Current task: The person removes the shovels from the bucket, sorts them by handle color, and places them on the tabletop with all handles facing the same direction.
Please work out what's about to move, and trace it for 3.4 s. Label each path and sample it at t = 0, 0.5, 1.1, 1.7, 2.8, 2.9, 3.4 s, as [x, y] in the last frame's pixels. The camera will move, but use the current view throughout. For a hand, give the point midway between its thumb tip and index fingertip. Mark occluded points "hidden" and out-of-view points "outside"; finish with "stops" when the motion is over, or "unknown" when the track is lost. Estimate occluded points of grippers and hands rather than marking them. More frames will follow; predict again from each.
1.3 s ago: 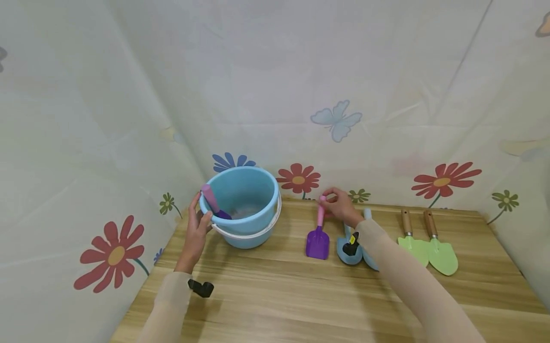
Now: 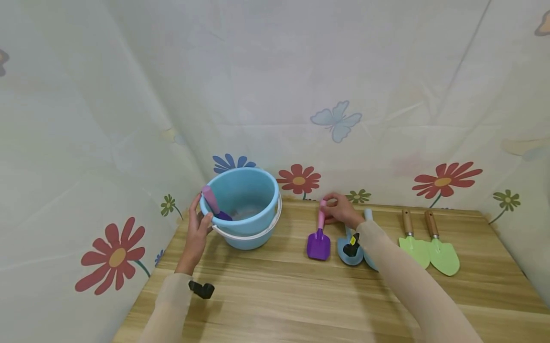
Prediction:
right hand: [315, 204] [315, 204] [315, 204] [317, 200] [306, 192] [304, 191] [297, 182]

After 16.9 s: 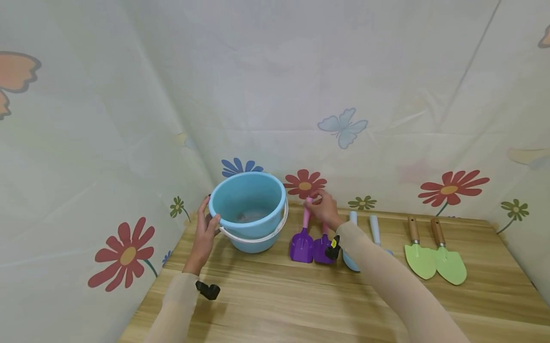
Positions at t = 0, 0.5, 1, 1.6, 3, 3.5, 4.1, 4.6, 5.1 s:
right hand: [301, 200] [301, 205] [301, 205] [301, 205] [303, 205] [304, 199] [317, 200] [341, 205] [355, 210]

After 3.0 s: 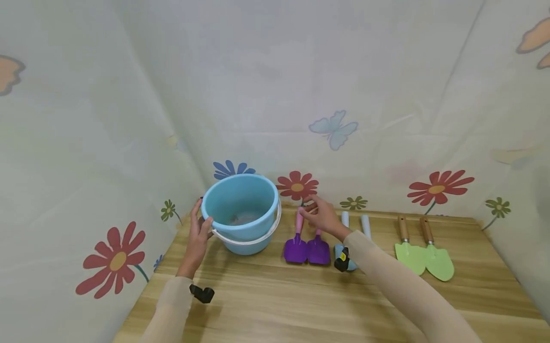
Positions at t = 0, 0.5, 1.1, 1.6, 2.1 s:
right hand: [296, 206] [297, 200] [310, 201] [333, 205] [347, 210]

